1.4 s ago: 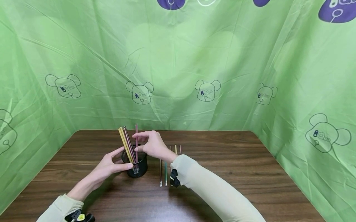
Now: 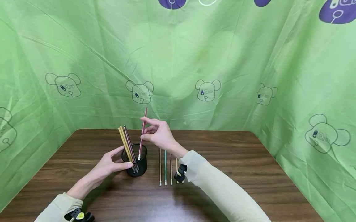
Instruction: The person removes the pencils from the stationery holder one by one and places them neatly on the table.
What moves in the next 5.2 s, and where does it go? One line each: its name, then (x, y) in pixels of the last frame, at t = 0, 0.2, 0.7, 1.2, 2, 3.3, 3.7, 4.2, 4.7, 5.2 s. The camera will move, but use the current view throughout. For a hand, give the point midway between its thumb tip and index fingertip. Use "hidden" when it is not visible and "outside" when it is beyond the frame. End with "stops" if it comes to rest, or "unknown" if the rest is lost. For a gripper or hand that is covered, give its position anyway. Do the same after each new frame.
pink striped pencil: (143, 133) (145, 135) (154, 141) (164, 149) (184, 158) (187, 162) stops
right hand: (138, 128) (140, 129) (149, 136) (160, 144) (180, 153) (184, 158) stops

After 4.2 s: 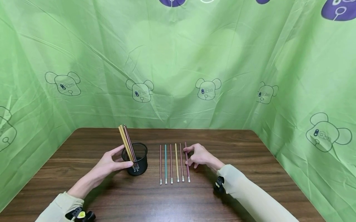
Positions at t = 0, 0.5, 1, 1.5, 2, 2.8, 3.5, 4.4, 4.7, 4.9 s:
right hand: (184, 159) (184, 159) (183, 159) (184, 159) (182, 153) (162, 146) (138, 143) (127, 143) stops

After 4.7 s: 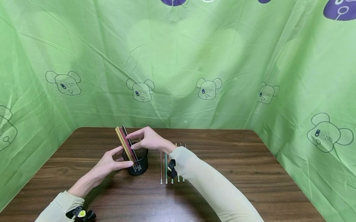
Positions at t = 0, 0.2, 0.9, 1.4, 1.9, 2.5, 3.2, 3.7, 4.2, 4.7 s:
black striped pencil: (130, 144) (132, 144) (135, 145) (136, 145) (138, 141) (142, 135) (146, 130) (160, 134) (175, 143) (187, 151)
right hand: (126, 144) (127, 144) (131, 145) (130, 145) (132, 139) (137, 131) (142, 124) (157, 128) (173, 138) (186, 146)

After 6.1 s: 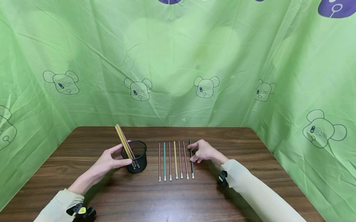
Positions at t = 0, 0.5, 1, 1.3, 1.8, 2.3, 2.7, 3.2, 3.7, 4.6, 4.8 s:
pink striped pencil: (127, 144) (127, 144) (127, 144) (127, 144) (127, 144) (127, 144) (127, 144) (127, 144) (127, 144) (127, 144) (135, 139)
right hand: (189, 155) (188, 156) (189, 156) (189, 152) (173, 148) (150, 143) (156, 141) (170, 142) (157, 143) (134, 141) (134, 141)

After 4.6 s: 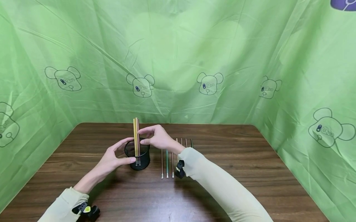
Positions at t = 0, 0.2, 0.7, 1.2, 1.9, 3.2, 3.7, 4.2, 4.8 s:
pink striped pencil: (139, 139) (138, 140) (137, 141) (140, 138) (143, 130) (183, 135) (196, 142) (203, 149) (203, 155)
right hand: (137, 139) (136, 139) (133, 140) (134, 137) (139, 127) (180, 132) (194, 139) (200, 146) (200, 152)

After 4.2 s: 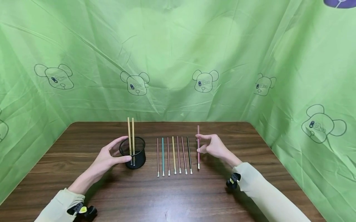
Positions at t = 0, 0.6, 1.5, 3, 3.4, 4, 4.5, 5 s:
pink striped pencil: (199, 147) (199, 153) (197, 154) (197, 155) (196, 155) (197, 159) stops
right hand: (196, 144) (196, 150) (194, 151) (193, 153) (193, 152) (193, 151) (189, 150) (179, 151)

